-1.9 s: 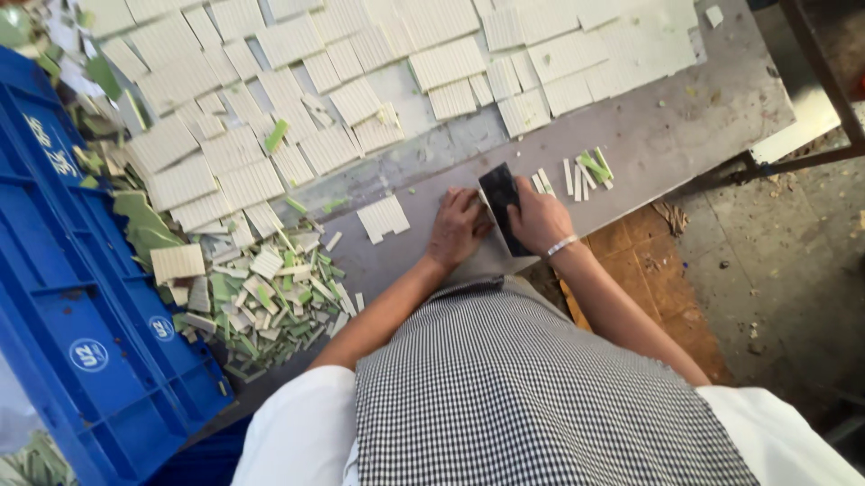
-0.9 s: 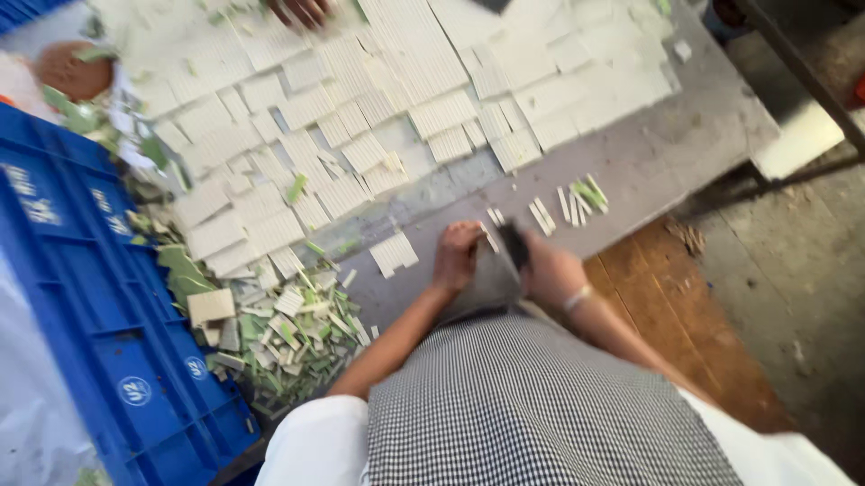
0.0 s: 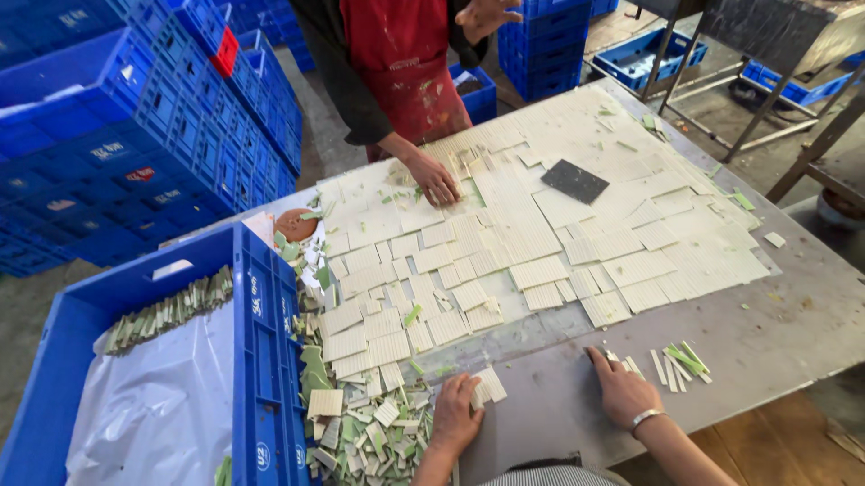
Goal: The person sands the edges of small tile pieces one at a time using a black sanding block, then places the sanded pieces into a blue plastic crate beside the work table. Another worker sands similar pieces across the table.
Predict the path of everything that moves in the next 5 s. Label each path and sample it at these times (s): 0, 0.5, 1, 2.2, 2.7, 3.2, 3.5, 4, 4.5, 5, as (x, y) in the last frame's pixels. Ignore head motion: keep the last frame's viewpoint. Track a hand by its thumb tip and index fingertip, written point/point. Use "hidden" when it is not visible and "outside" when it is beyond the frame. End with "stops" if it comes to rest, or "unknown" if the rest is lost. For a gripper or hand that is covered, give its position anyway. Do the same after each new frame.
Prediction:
black rectangular scraper block: (595, 371) (618, 382) (600, 386) (620, 380) (594, 387) (600, 389) (602, 393) (607, 375) (590, 383) (585, 390)
notched cream ribbed tile: (487, 387) (562, 386) (570, 385) stops
left hand: (482, 411)/(476, 377) (559, 409)/(544, 366) (568, 416)/(562, 391) (573, 417)/(569, 393) (575, 419)/(574, 393) stops
right hand: (612, 385)/(592, 346) (635, 398)/(618, 357) (613, 397)/(610, 351) (632, 386)/(638, 354) (607, 396)/(604, 357) (613, 396)/(611, 357) (615, 401)/(611, 362) (617, 379)/(619, 343) (606, 397)/(602, 361) (602, 406)/(590, 369)

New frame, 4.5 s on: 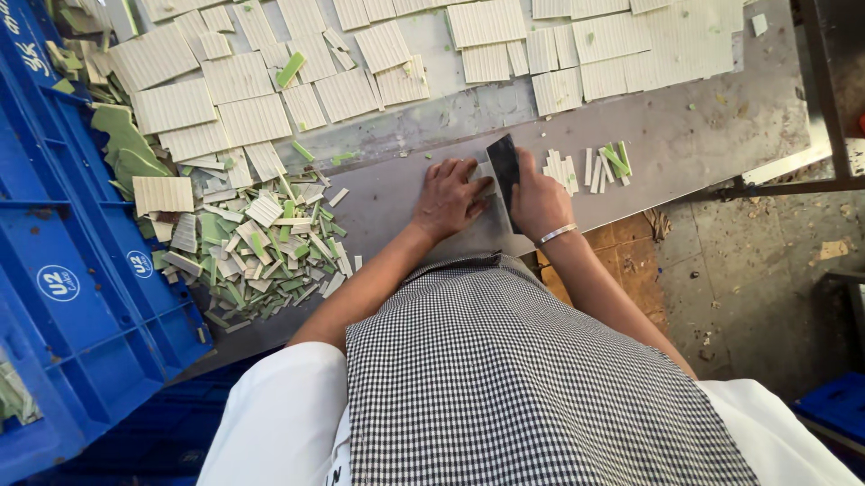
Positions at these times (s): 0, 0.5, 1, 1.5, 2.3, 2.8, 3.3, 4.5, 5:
black rectangular scraper block: (504, 173) (497, 180) (513, 177) (493, 151) (488, 179) (527, 164) (497, 189) (460, 179) (467, 186)
notched cream ribbed tile: (484, 178) (483, 181) (487, 180) (483, 178) (473, 188) (454, 191) (383, 203) (285, 195) (414, 181)
left hand: (483, 207)/(489, 181) (482, 210)/(489, 185) (485, 207)/(490, 182) (484, 207)/(487, 181) (474, 208)/(473, 169) (453, 205)/(449, 172) (386, 207)/(376, 184) (282, 196)/(264, 168) (418, 169)/(416, 151)
right hand: (515, 188)/(522, 151) (509, 196)/(508, 158) (523, 186)/(534, 147) (504, 163)/(511, 126) (501, 193)/(507, 155) (530, 165)/(554, 134) (507, 197)/(517, 165) (461, 171)/(482, 139) (486, 200)/(466, 161)

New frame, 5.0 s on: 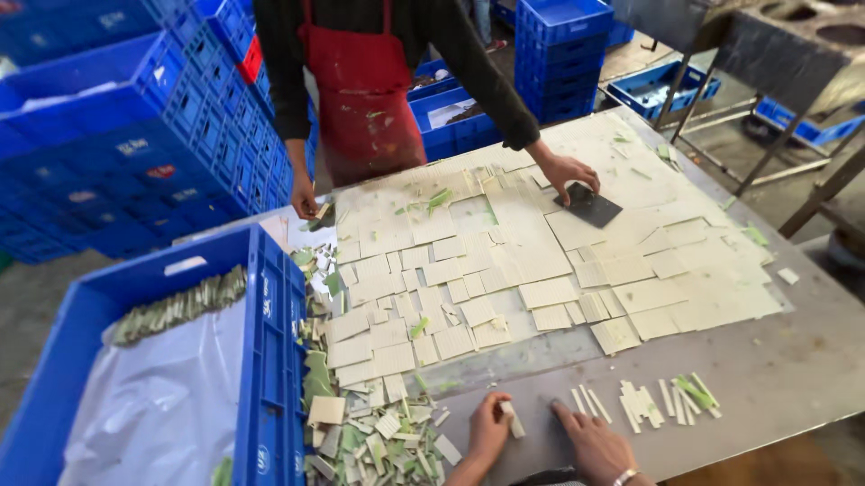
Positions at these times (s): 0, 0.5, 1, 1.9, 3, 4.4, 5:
black rectangular scraper block: (562, 425) (629, 434) (599, 434) (568, 416) (607, 452) (573, 422) (572, 452)
notched cream ribbed tile: (511, 418) (548, 417) (557, 414) (556, 423) (556, 420) hidden hidden
square cream ribbed tile: (477, 311) (477, 311) (477, 311) (477, 311) (477, 311) (476, 309) (520, 411)
left hand: (514, 408)/(511, 391) (546, 433)/(548, 406) (553, 439)/(550, 412) (559, 444)/(558, 423) (549, 413)/(554, 415) (480, 316)/(467, 276) (514, 434)/(499, 397)
right hand: (584, 441)/(558, 401) (649, 450)/(624, 406) (613, 448)/(607, 413) (590, 442)/(575, 386) (618, 455)/(623, 396) (570, 421)/(570, 399) (580, 458)/(575, 439)

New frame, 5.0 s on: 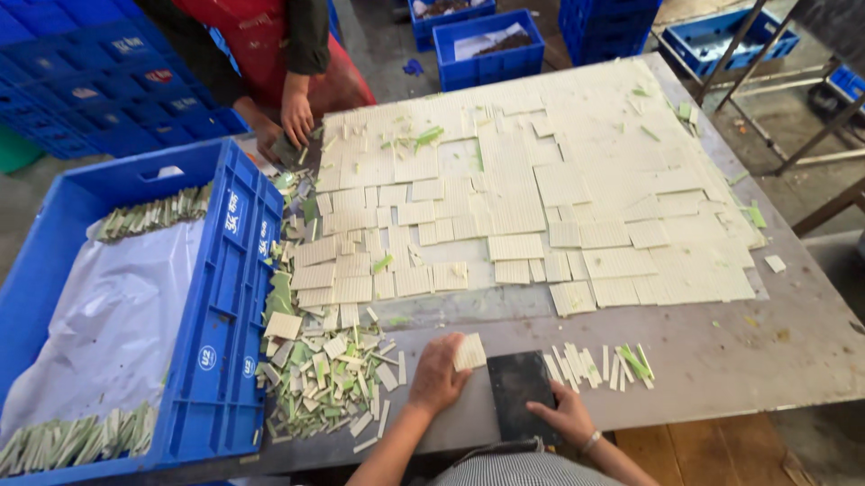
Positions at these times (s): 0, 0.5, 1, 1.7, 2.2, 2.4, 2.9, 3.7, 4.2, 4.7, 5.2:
black rectangular scraper block: (522, 397) (542, 382) (566, 371) (529, 364) (527, 367) (527, 368) (523, 369) (531, 382) (531, 375) (515, 360) (521, 378)
square cream ribbed tile: (469, 352) (480, 352) (485, 353) (493, 366) (495, 368) (495, 368) (496, 369) (500, 380) stops
left hand: (468, 373)/(458, 337) (477, 374)/(474, 336) (490, 377)/(478, 334) (498, 395)/(497, 355) (499, 397)/(499, 360) (498, 397)/(498, 364) (499, 399)/(496, 371) (504, 409)/(508, 381) stops
right hand: (527, 403)/(527, 387) (546, 382)/(548, 371) (572, 368)/(588, 351) (538, 368)/(543, 315) (539, 372)/(537, 321) (538, 373)/(537, 322) (534, 372)/(533, 324) (540, 389)/(543, 338) (541, 380)/(547, 329) (527, 369)/(523, 323) (531, 383)/(536, 333)

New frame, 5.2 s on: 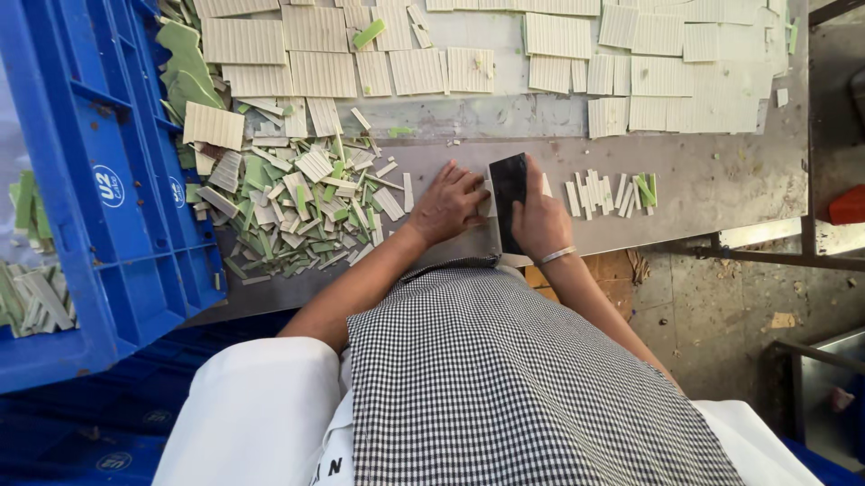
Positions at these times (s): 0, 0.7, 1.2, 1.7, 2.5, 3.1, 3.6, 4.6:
black rectangular scraper block: (508, 200) (512, 193) (491, 181) (496, 198) (494, 194) (489, 190) (670, 261) (522, 211)
bunch of cream and green strips: (611, 193) (611, 193) (611, 193) (611, 193) (611, 193) (611, 193) (598, 200) (537, 197)
left hand: (482, 224)/(485, 194) (483, 222)/(486, 193) (481, 223)/(483, 196) (482, 223)/(483, 189) (474, 208)/(476, 190) (462, 211)/(464, 191) (500, 212)/(521, 173) (501, 208)/(484, 171)
right hand: (517, 205)/(536, 152) (522, 197)/(542, 145) (503, 189)/(509, 140) (505, 203)/(521, 149) (503, 199)/(517, 145) (501, 197)/(515, 146) (669, 263)/(731, 255) (537, 203)/(551, 176)

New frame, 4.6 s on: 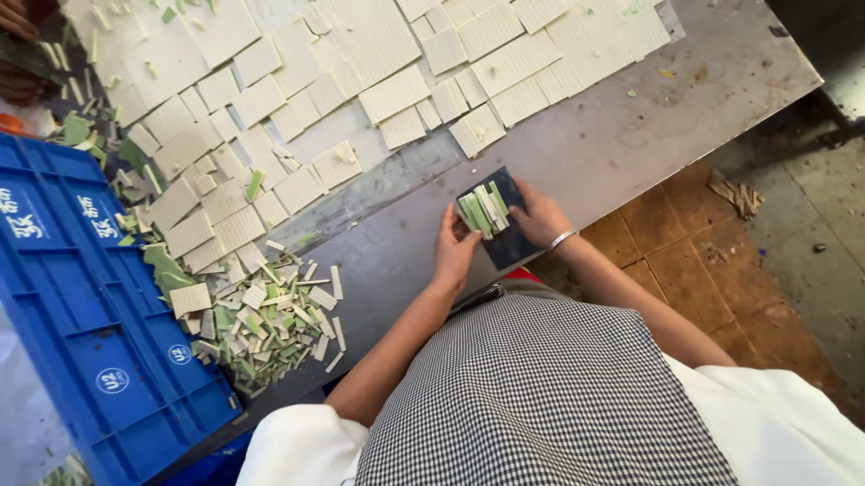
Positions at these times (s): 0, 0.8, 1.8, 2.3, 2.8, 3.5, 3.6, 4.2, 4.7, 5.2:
black rectangular scraper block: (503, 220) (429, 210) (481, 191) (500, 194) (515, 207) (480, 236) (481, 239) (480, 232) (484, 232) (568, 197)
bunch of cream and green strips: (482, 211) (423, 268) (362, 263) (120, 366) (145, 381) (69, 426) stops
cream tile with green underside: (337, 165) (337, 165) (337, 165) (337, 165) (337, 165) (337, 165) (337, 165) (337, 165) (317, 164) (445, 234)
left hand: (479, 228)/(451, 201) (420, 249)/(443, 247) (379, 253)/(379, 222) (163, 359)/(122, 348) (164, 390)/(122, 365) (330, 226)/(314, 178) (358, 242)/(331, 197) (381, 181)/(362, 122) (297, 158)/(320, 135) (454, 252)/(447, 223)
right hand: (511, 206)/(516, 173) (458, 213)/(440, 193) (490, 181)/(486, 157) (485, 183)/(491, 169) (512, 192)/(518, 174) (491, 223)/(492, 208) (495, 226)/(497, 211) (489, 230)/(488, 215) (493, 231)/(493, 214) (573, 206)/(590, 176)

